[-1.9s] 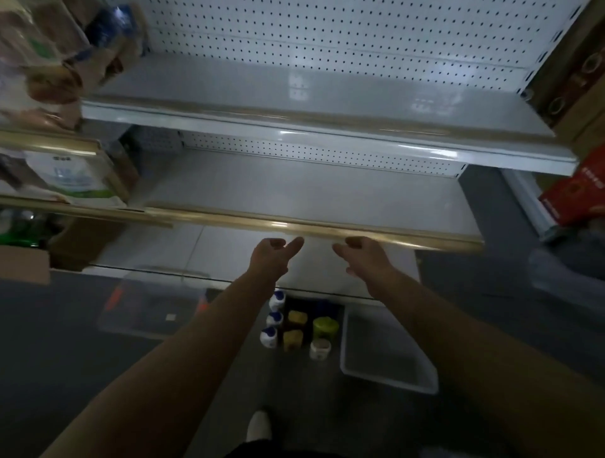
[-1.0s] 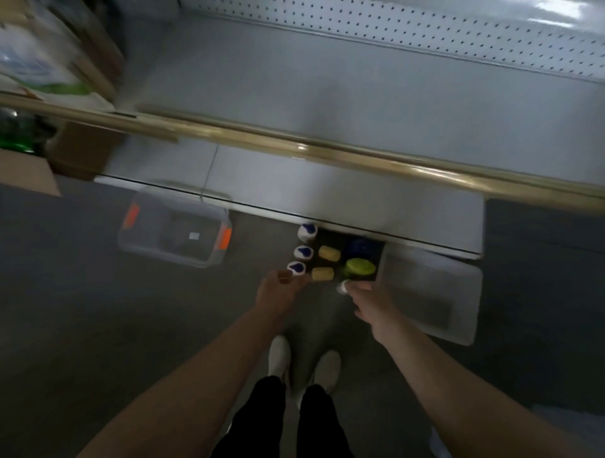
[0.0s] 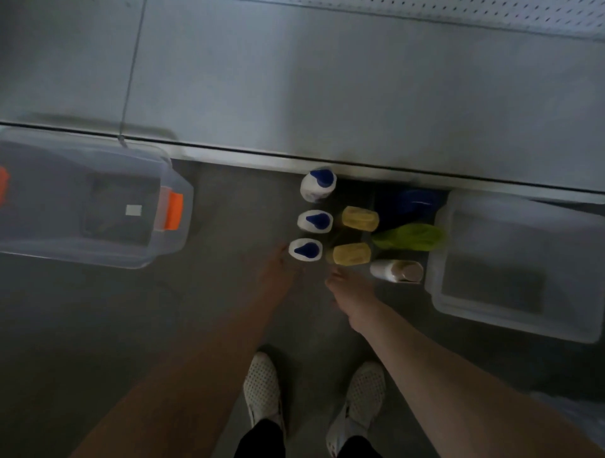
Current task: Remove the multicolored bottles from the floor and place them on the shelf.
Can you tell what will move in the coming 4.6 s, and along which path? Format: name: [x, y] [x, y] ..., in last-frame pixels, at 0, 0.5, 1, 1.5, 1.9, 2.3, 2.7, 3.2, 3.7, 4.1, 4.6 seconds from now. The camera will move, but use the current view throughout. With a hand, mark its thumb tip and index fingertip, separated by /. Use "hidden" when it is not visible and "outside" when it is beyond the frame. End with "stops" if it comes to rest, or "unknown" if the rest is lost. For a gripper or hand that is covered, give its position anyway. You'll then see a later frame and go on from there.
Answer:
white Head & Shoulders bottle with blue pump: [305, 250] [305, 250] [307, 251] [304, 289] [310, 299] [317, 302] [322, 302] [320, 310] [346, 303] hidden hidden
white Head & Shoulders bottle with blue pump: [315, 222] [315, 222] [315, 222] [315, 222] [315, 222] [315, 222] [318, 222] [277, 259] [264, 287] hidden hidden
left hand: [302, 267]/[291, 245] [307, 271]/[298, 237] [309, 264]/[303, 238] [304, 277]/[304, 261] [313, 272]/[314, 266] [301, 247]/[286, 220] [319, 236]/[314, 212] [285, 277]/[275, 254] [271, 284]/[263, 240] unknown
right hand: [328, 283]/[327, 271] [324, 275]/[324, 259] [320, 278]/[323, 262] [307, 303]/[309, 282] [311, 309]/[312, 297] [318, 311]/[316, 301] [323, 311]/[322, 300] [322, 322]/[321, 309] [348, 333]/[346, 295] unknown

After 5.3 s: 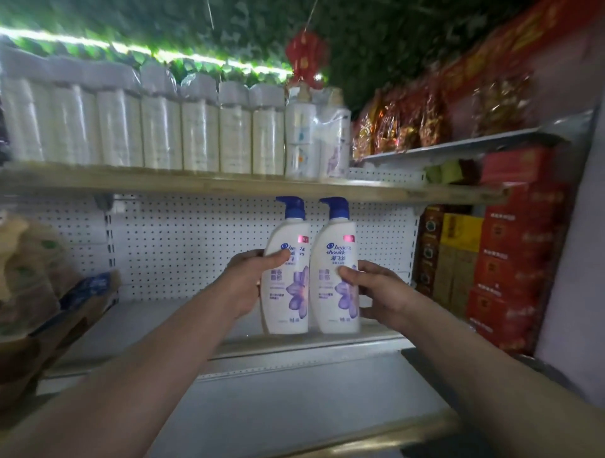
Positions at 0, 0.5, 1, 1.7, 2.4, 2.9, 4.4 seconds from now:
white Head & Shoulders bottle with blue pump: [336, 274] [383, 178] [420, 144] [433, 146] [418, 141] [405, 143] [374, 146]
white Head & Shoulders bottle with blue pump: [286, 274] [327, 186] [364, 149] [361, 145] [355, 152] [349, 134] [349, 134]
left hand: [291, 257]/[290, 259] [340, 164]/[337, 171] [382, 133]/[385, 139] [381, 129]/[376, 133] [376, 134]/[366, 143] [400, 156]/[378, 143] [370, 165]/[356, 158]
right hand: [336, 272]/[335, 272] [382, 178]/[379, 186] [416, 143]/[415, 154] [431, 145]/[427, 148] [417, 139]/[412, 144] [403, 140]/[399, 148] [369, 161]/[364, 157]

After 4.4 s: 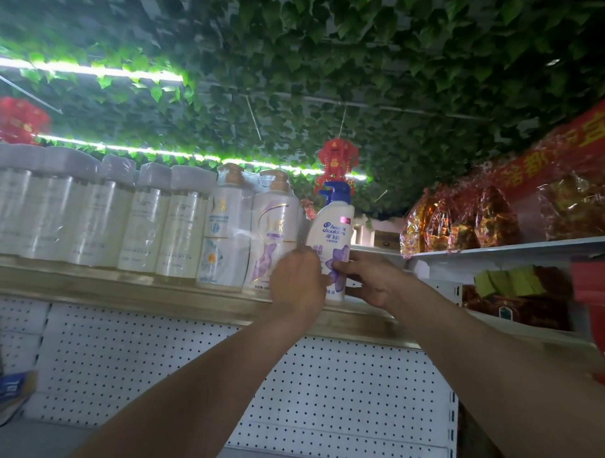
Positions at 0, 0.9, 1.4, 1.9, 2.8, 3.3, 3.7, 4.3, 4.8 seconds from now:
white Head & Shoulders bottle with blue pump: [331, 246] [316, 246] [294, 252] hidden hidden hidden hidden hidden hidden
left hand: [329, 273]/[308, 261] [319, 267]/[295, 263] [198, 360]/[198, 364] outside unknown
right hand: [329, 267]/[327, 260] [328, 256]/[335, 256] [266, 360]/[281, 350] outside unknown

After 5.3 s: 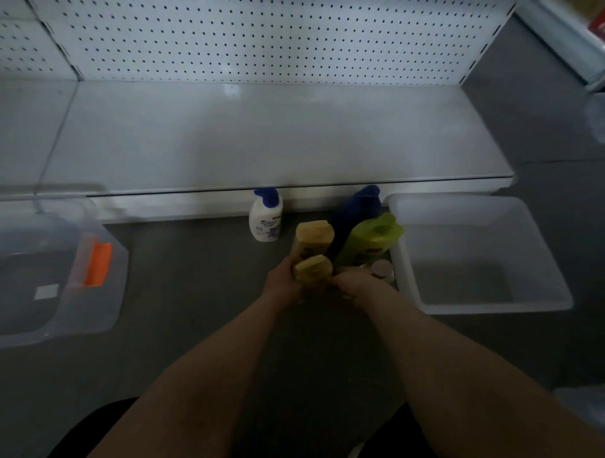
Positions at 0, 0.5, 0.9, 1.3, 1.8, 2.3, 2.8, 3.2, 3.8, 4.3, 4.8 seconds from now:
white Head & Shoulders bottle with blue pump: [266, 216] [266, 216] [266, 216] [266, 216] [267, 215] [266, 227] [248, 206] [245, 210] [258, 180] outside hidden
yellow pump bottle with a character picture: [312, 272] [301, 285] [305, 259] [314, 247] [319, 244] [323, 241] [307, 221] [293, 211] [317, 182] outside hidden
left hand: [312, 280]/[305, 261] [287, 257]/[287, 256] [282, 227]/[286, 235] [270, 232]/[243, 213] [270, 226]/[254, 210] [272, 236]/[255, 224] [250, 203]/[248, 201] [247, 201]/[249, 210] [252, 184]/[259, 188] outside unknown
right hand: [328, 280]/[326, 278] [317, 290]/[309, 271] [314, 270]/[309, 256] [327, 257]/[322, 243] [333, 254]/[329, 240] [336, 252]/[331, 237] [318, 231]/[313, 217] [302, 218]/[298, 206] [330, 191]/[321, 184] unknown

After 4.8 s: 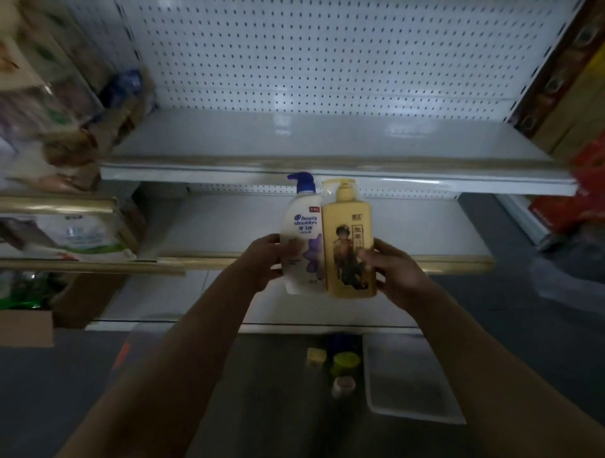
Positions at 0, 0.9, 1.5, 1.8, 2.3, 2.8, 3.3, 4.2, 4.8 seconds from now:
white Head & Shoulders bottle with blue pump: [304, 240] outside outside outside outside outside outside outside outside
yellow pump bottle with a character picture: [349, 245] outside outside outside outside outside outside outside outside
left hand: [302, 246]/[300, 242] outside outside outside outside outside outside outside outside
right hand: [360, 253]/[352, 242] outside outside outside outside outside outside outside outside

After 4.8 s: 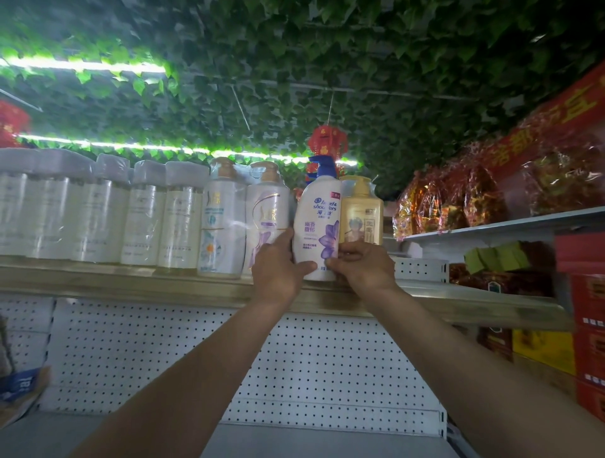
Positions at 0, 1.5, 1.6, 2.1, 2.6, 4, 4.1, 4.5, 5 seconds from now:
yellow pump bottle with a character picture: [361, 223] [357, 236] [359, 238] [358, 239] [357, 238] [358, 233] [358, 233] [358, 233] hidden
left hand: [315, 263]/[300, 236] [322, 271]/[292, 240] [327, 268]/[293, 237] [333, 269]/[292, 234] [330, 270]/[289, 232] [328, 283]/[277, 249] [320, 293]/[272, 259] [258, 400]/[224, 356] outside
right hand: [324, 261]/[334, 249] [353, 242]/[365, 238] [367, 239]/[396, 231] [361, 259]/[368, 250] [367, 258]/[363, 252] [368, 266]/[374, 263] [358, 281]/[365, 276] [301, 382]/[316, 377] outside

